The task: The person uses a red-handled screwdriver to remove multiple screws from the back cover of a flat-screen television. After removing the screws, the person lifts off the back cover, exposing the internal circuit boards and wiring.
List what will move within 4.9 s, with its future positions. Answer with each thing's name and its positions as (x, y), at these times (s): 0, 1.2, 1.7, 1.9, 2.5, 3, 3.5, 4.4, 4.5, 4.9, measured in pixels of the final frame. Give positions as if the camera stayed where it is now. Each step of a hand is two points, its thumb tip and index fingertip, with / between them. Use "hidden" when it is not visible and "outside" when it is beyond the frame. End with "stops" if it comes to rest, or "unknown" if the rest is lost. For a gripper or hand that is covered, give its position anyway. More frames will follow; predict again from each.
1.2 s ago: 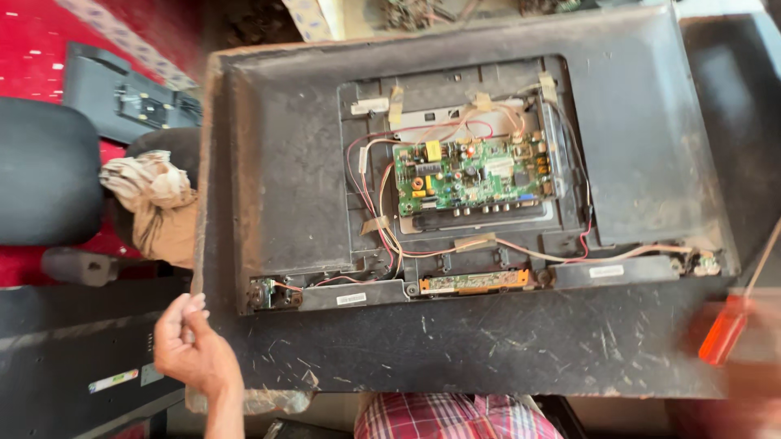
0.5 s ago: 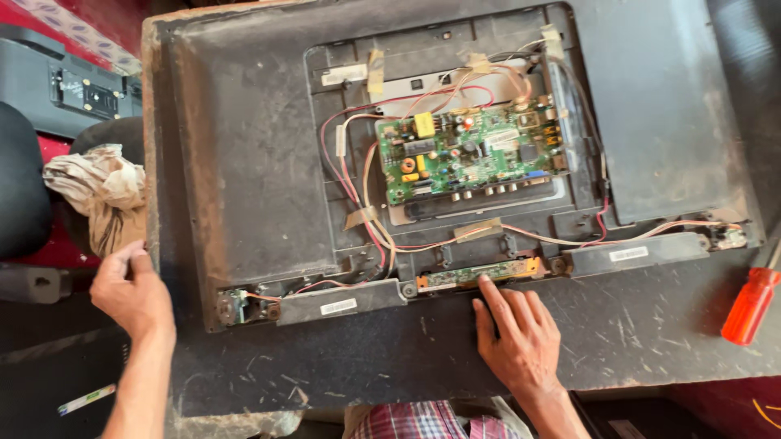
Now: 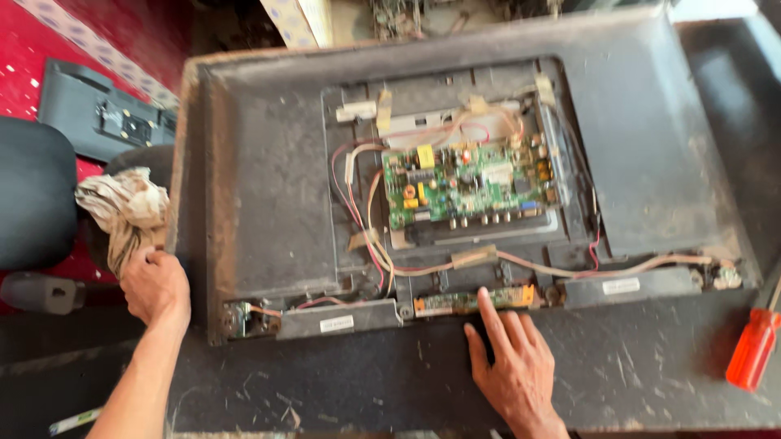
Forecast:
right hand: (471, 326)/(482, 288) (553, 319)/(550, 324) (535, 316)/(534, 320) (533, 315)/(533, 318) (529, 314)/(528, 317) (527, 315)/(529, 321) (522, 314)/(525, 319) (521, 313)/(526, 310) (522, 312)/(530, 302) (516, 311)/(535, 292)

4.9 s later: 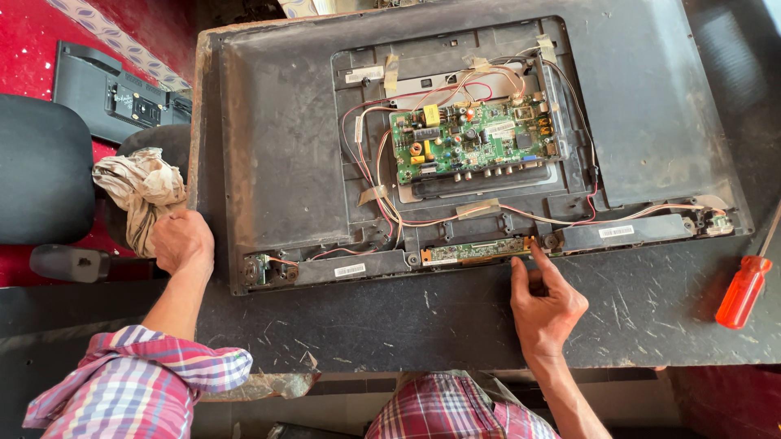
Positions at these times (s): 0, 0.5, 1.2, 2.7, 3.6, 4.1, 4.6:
right hand: (517, 260)/(535, 242) (524, 261)/(536, 244) (526, 258)/(535, 246) (528, 261)/(531, 251) (558, 231)/(558, 229) unknown

